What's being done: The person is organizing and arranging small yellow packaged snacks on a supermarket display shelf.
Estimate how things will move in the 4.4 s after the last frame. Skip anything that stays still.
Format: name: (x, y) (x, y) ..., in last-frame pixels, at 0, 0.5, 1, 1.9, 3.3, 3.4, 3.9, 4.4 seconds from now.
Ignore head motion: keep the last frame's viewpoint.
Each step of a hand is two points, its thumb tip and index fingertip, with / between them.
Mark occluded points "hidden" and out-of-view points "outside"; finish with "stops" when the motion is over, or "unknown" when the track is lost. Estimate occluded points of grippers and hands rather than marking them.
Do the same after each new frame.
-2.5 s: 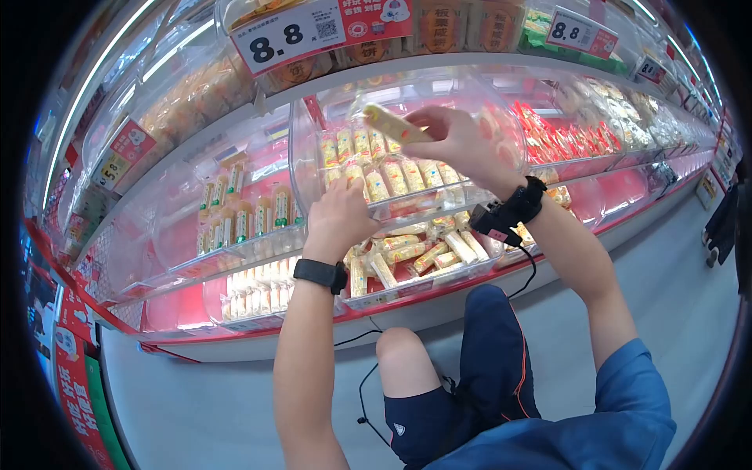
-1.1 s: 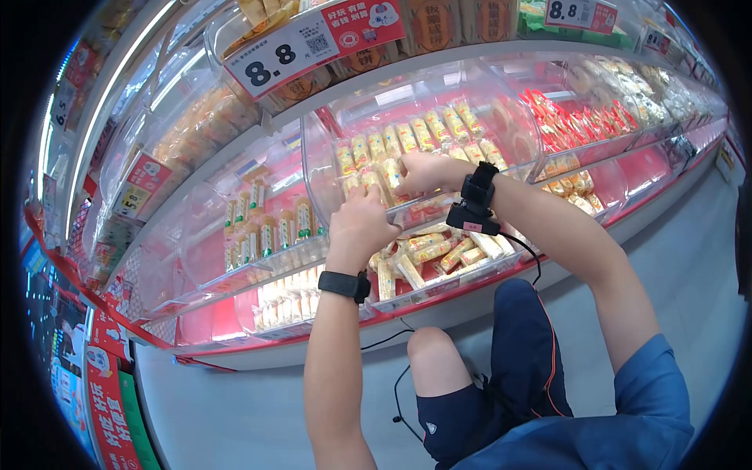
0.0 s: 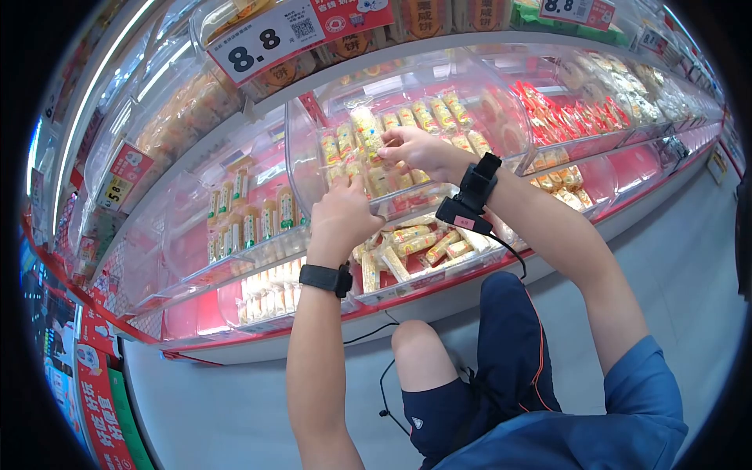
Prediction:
yellow wrapped snack roll: (368, 133) (375, 172) hidden hidden hidden hidden hidden hidden
yellow wrapped snack roll: (474, 239) (474, 239) (469, 234) (463, 229) (398, 123) (397, 119) (399, 124) (395, 163)
left hand: (376, 218)/(358, 185) (376, 218)/(358, 185) (378, 184)/(373, 161) (381, 165)/(373, 175) (383, 175)/(383, 176) (382, 176)/(383, 176) (384, 174)/(380, 170) (384, 173)/(385, 174)
right hand: (376, 148)/(379, 155) (387, 182)/(388, 165) (364, 190)/(363, 180) (462, 254)/(459, 222) (402, 125)/(395, 118) (403, 123)/(395, 118) (408, 127)/(413, 111) (398, 172)/(404, 157)

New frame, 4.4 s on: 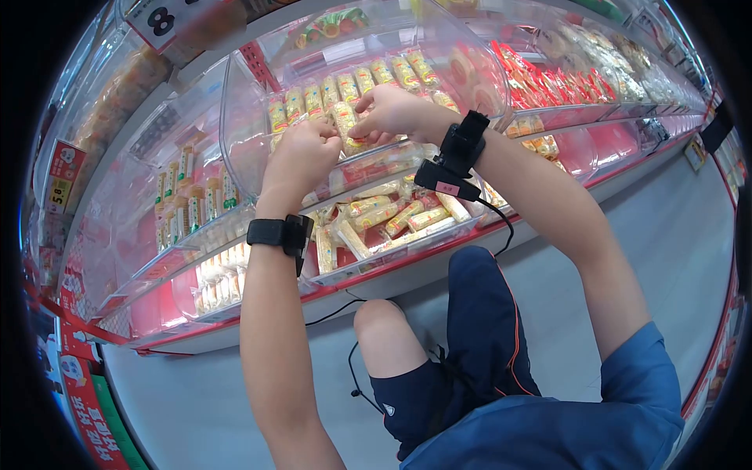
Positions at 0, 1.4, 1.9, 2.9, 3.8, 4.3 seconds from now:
yellow wrapped snack roll: hidden hidden hidden (424, 223) (380, 92) (371, 124)
left hand: (333, 138)/(335, 139) (332, 140)/(334, 134) (333, 137)/(345, 127) (330, 138)/(338, 131) (334, 142)/(344, 127) (333, 138)/(340, 124)
right hand: (350, 137)/(359, 120) (352, 158)/(358, 119) (348, 110)/(343, 91) (448, 228)/(440, 209) (377, 67)/(388, 67) (374, 132)/(382, 118)

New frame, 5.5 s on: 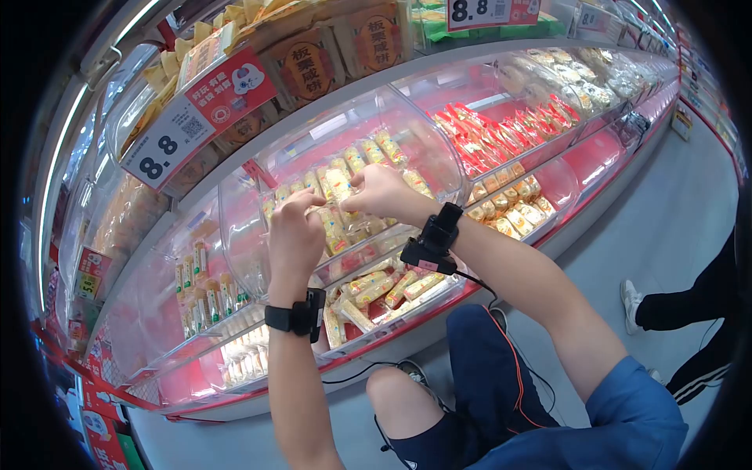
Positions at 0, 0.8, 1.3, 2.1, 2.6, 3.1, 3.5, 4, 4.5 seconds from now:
yellow wrapped snack roll: (344, 195) (346, 214) (347, 218) (347, 224) (347, 224) (347, 224) (347, 224) (347, 224) hidden
left hand: (309, 213)/(316, 198) (327, 232)/(333, 223) (341, 226)/(346, 202) (335, 221)/(340, 205) unknown
right hand: (345, 204)/(362, 196) (357, 238)/(365, 224) (349, 226)/(357, 219) (357, 205)/(350, 198) (342, 230)/(351, 226) (344, 234)/(344, 220) (345, 235)/(345, 223) (344, 229)/(342, 215) (357, 226)/(346, 216)

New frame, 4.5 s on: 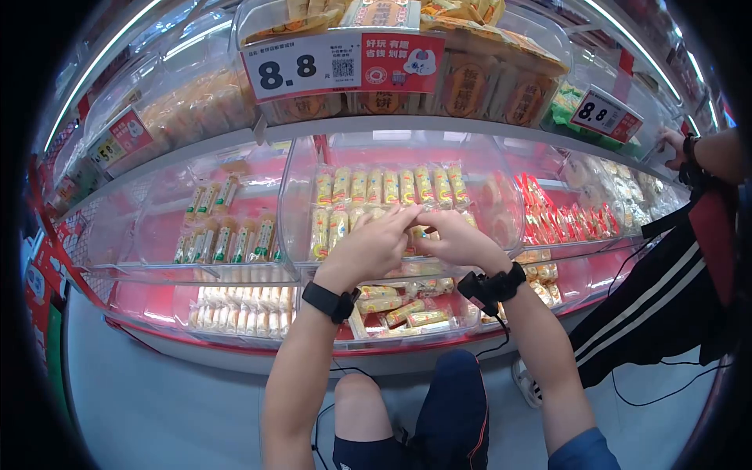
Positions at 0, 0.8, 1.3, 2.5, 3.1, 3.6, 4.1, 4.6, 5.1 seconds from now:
yellow wrapped snack roll: (429, 317) (421, 320) (421, 314) (472, 243) (435, 199) (423, 229) (436, 242) hidden hidden
left hand: (405, 236)/(416, 214) (390, 241)/(405, 234) (391, 244)/(408, 232) (390, 244)/(409, 230) (393, 246)/(409, 232) (395, 243)/(409, 232) (419, 229)/(436, 209) (417, 237)/(426, 229) (415, 237)/(425, 227)
right hand: (419, 241)/(410, 227) (418, 327)/(417, 306) (423, 324)/(418, 304) (481, 226)/(451, 210) (430, 199)/(432, 201) (424, 227)/(433, 232) (423, 228)/(427, 227) (403, 338)/(398, 336) (357, 308)/(355, 304)

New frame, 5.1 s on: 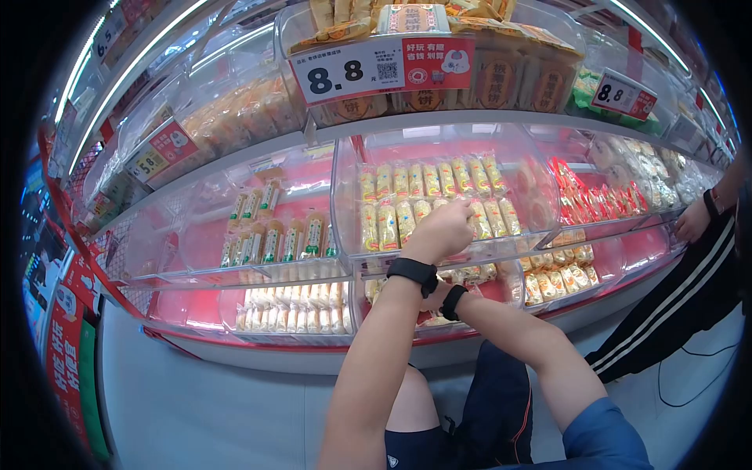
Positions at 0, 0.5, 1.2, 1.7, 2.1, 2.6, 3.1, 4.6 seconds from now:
yellow wrapped snack roll: hidden (515, 246) (500, 169) (501, 168) (506, 175) (474, 180) (479, 211) (482, 218)
left hand: (460, 224)/(468, 215) (462, 226)/(469, 217) (462, 224)/(469, 211) (464, 225)/(471, 212) (467, 224)/(470, 215) (463, 225)/(452, 196) (464, 225)/(468, 202) (467, 225)/(482, 219)
right hand: (405, 300)/(403, 296) (527, 229)/(520, 218) (508, 173)/(494, 155) (507, 176)/(498, 153) (504, 179)/(512, 162) (493, 180)/(489, 178) (472, 210)/(483, 211) (491, 243)/(484, 235)

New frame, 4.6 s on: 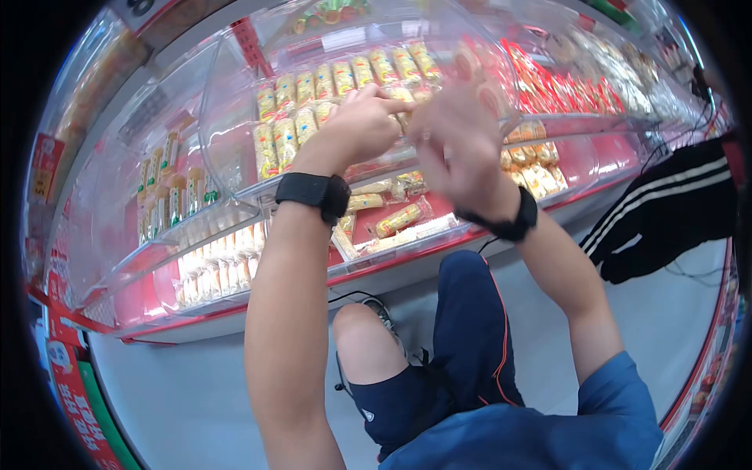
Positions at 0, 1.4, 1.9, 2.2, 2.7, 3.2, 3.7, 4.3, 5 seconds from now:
yellow wrapped snack roll: (399, 220) (399, 67) (413, 62) (404, 67) (424, 48) (430, 52) (422, 52) (446, 46) (431, 107)
left hand: (391, 122)/(411, 113) (387, 132)/(406, 111) stops
right hand: (419, 137)/(406, 127) (414, 82)/(420, 57) (424, 82)/(437, 56) (423, 67)/(429, 64) (439, 47)/(429, 37) (438, 49)/(431, 37) (427, 69)/(426, 42) (442, 50)/(455, 21) (437, 90)/(446, 87)

